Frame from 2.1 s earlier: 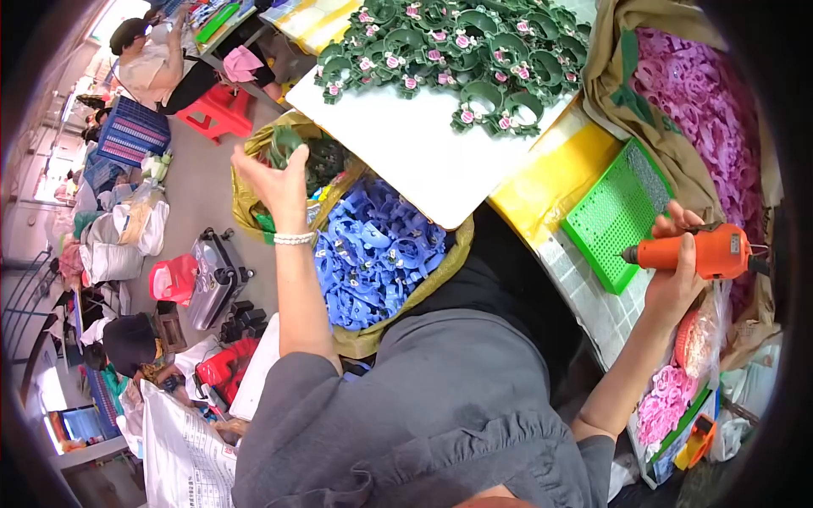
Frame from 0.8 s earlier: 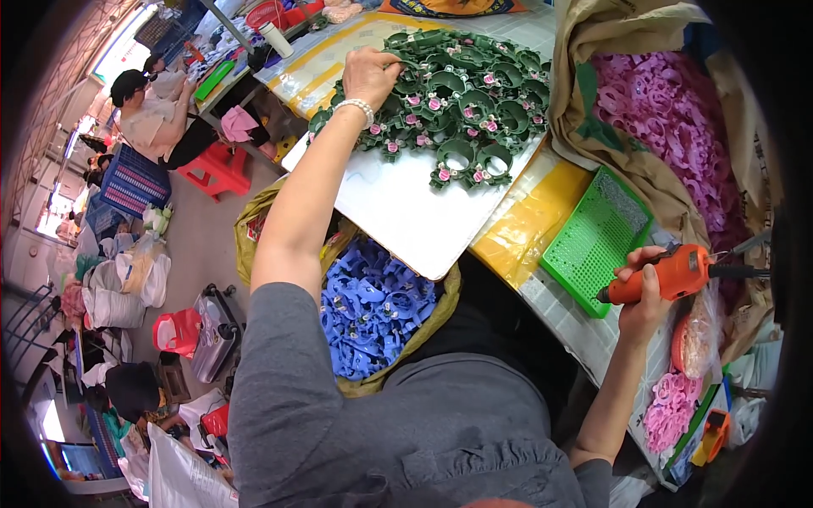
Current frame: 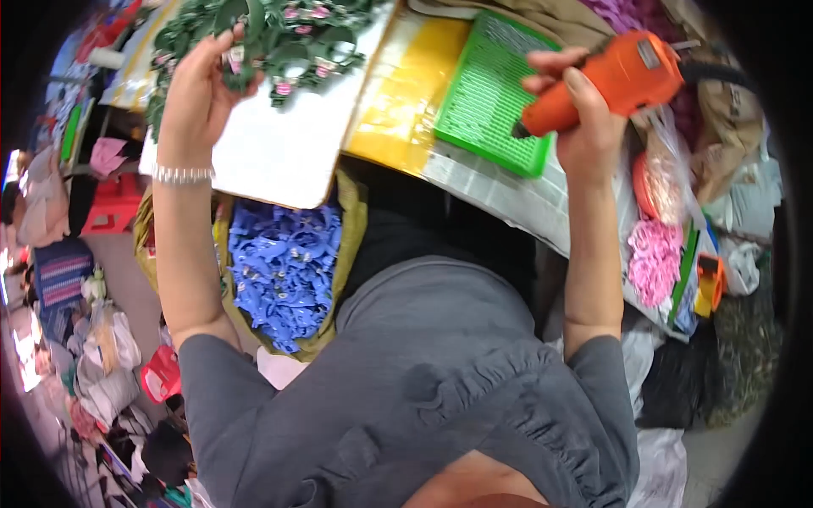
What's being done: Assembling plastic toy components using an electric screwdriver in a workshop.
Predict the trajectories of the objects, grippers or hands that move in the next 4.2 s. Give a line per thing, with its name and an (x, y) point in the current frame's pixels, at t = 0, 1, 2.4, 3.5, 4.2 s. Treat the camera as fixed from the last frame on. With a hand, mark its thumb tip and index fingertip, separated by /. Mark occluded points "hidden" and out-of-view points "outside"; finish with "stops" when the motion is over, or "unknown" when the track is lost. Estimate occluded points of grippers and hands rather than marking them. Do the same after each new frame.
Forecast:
orange electric screwdriver: (602, 85) (572, 95) (619, 132) (591, 181) (585, 99)
green plastic toy shell: (240, 41) (426, 148) (435, 145) (450, 153) (429, 143)
left hand: (224, 34)/(240, 29) (429, 156)/(435, 140) (453, 179)/(437, 139) (468, 185)/(447, 152) (458, 175)/(439, 129)
right hand: (576, 71)/(561, 56) (554, 79)/(528, 76) (656, 134)/(584, 76) (621, 205)/(540, 128) (590, 103)/(570, 77)

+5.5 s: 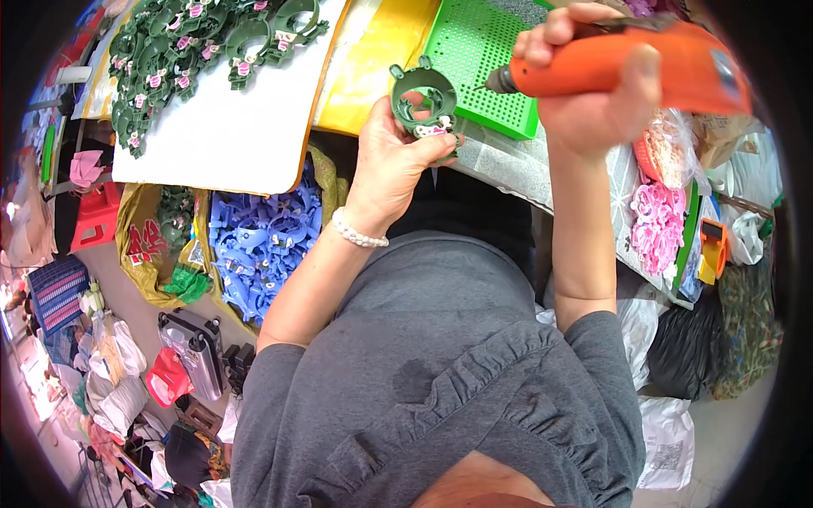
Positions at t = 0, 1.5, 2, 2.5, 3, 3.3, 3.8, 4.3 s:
orange electric screwdriver: (622, 69) (626, 122) (610, 93) (604, 66) (563, 27) (555, 45) stops
green plastic toy shell: (424, 104) (330, 101) hidden hidden hidden hidden hidden hidden
green plastic toy shell: (248, 46) (248, 46) (248, 46) (253, 48) (240, 84) (330, 108) (377, 111) (392, 113)
left hand: (453, 137)/(428, 101) (374, 128)/(335, 89) (156, 191)/(123, 208) (244, 58)/(237, 65) (231, 88)/(244, 78) (314, 117)/(329, 90) (390, 140)/(385, 93) (413, 145)/(402, 100)
right hand: (672, 84)/(608, 15) (714, 198)/(622, 55) (635, 102)/(566, 46) (589, 50)/(564, 23) (541, 17)/(510, 7) (534, 27)/(504, 23) stops

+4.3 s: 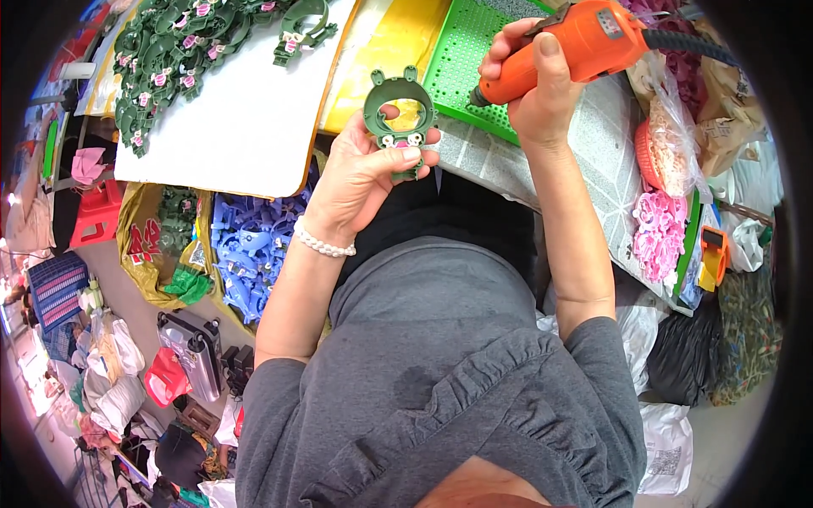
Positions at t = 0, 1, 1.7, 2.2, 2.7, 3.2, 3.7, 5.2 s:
orange electric screwdriver: (563, 56) (601, 113) (629, 115) (563, 50) (559, 49) (641, 102) (618, 138) (627, 109)
green plastic toy shell: (399, 119) (427, 115) (420, 109) (409, 95) (416, 104) (436, 107) (446, 105) hidden
left hand: (419, 152)/(408, 106) (453, 147)/(421, 109) (449, 139)/(419, 102) (424, 127)/(398, 92) (433, 134)/(407, 93) (453, 138)/(421, 100) (467, 137)/(439, 99) (157, 196)/(127, 211)
right hand: (545, 36)/(516, 30) (656, 146)/(534, 50) (696, 180)/(578, 43) (543, 22)/(528, 16) (564, 45)/(536, 27) (707, 141)/(607, 23) (699, 199)/(580, 52) (655, 112)/(588, 51)

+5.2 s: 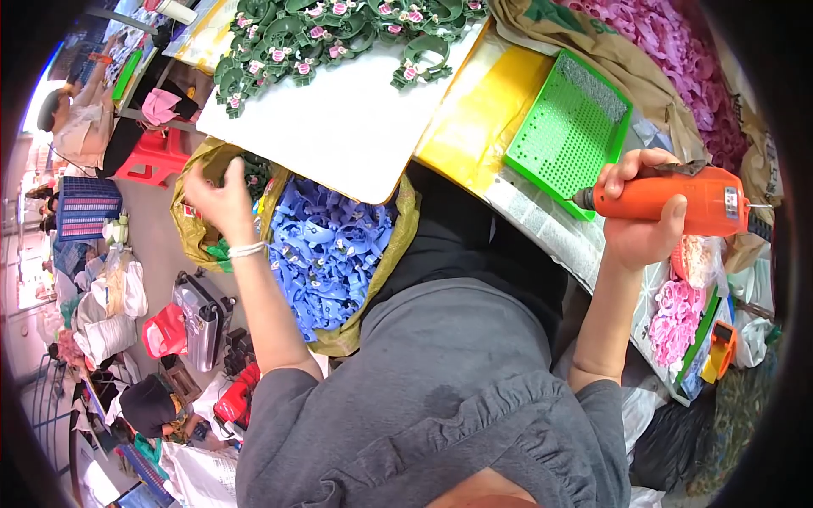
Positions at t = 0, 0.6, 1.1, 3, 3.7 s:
orange electric screwdriver: (667, 202) (666, 160) (646, 132) (659, 155) (649, 194)
green plastic toy shell: (424, 58) (421, 58) (427, 82) (494, 161) (506, 163)
left hand: (237, 160)/(201, 162) (425, 78)/(394, 56) (415, 96)/(406, 77) (504, 192)/(490, 157) (521, 194)/(500, 162)
right hand: (687, 207)/(648, 149) (652, 137)/(645, 121) (627, 117)/(613, 101) (681, 155)/(646, 112) (674, 210)/(616, 130)

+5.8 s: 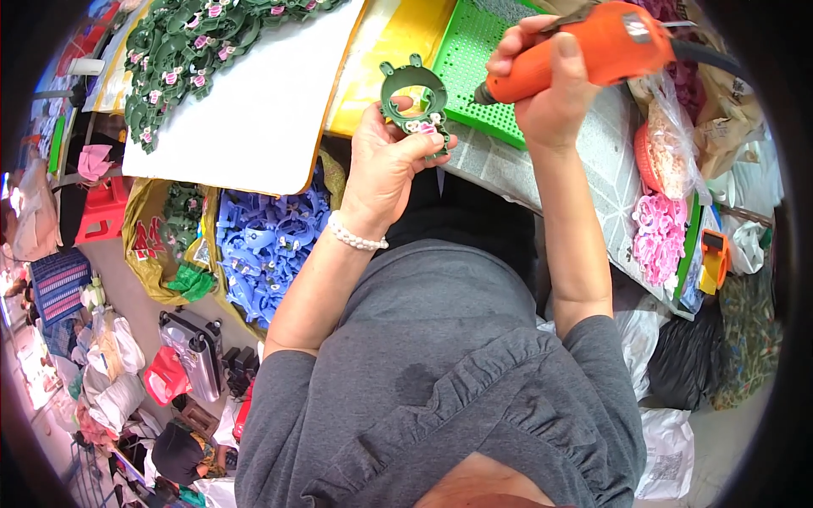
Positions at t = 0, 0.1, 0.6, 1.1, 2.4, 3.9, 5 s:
orange electric screwdriver: (581, 57) (606, 65) (608, 120) (595, 110) (589, 53) hidden (576, 58)
green plastic toy shell: (415, 104) (416, 103) (440, 101) (440, 102) (206, 140) hidden hidden
left hand: (438, 133)/(411, 100) (441, 134)/(412, 101) (458, 132)/(432, 98) (460, 139)/(435, 105) (232, 162)/(209, 148) (185, 72)/(169, 79) (155, 87)/(154, 90)
right hand: (566, 40)/(529, 24) (628, 62)/(559, 18) (692, 178)/(574, 38) (665, 142)/(548, 33) (567, 26)/(554, 3) unknown

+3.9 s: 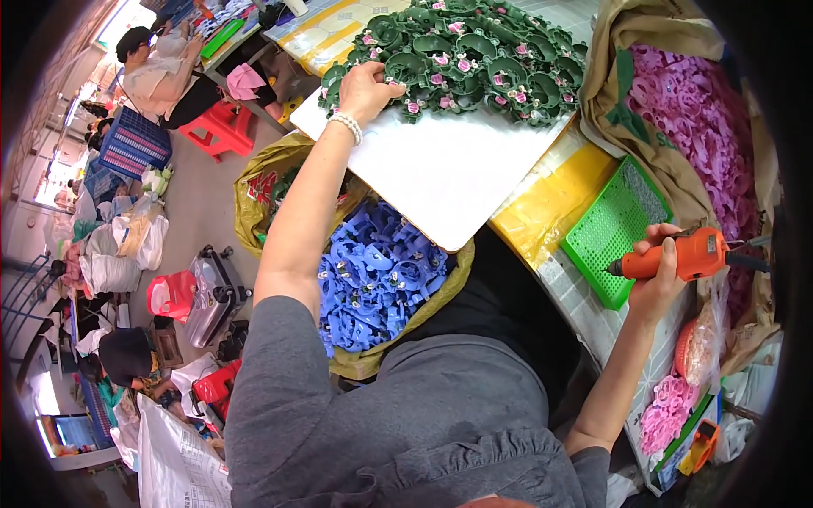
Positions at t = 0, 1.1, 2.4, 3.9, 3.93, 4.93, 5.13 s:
orange electric screwdriver: hidden (672, 256) (661, 242) (679, 300) (679, 299) (670, 298) (667, 294)
green plastic toy shell: hidden (365, 89) (545, 242) (563, 246) stops
left hand: (401, 88)/(384, 82) (379, 81)/(374, 82) (551, 262)/(558, 244) (571, 280)/(574, 252) stops

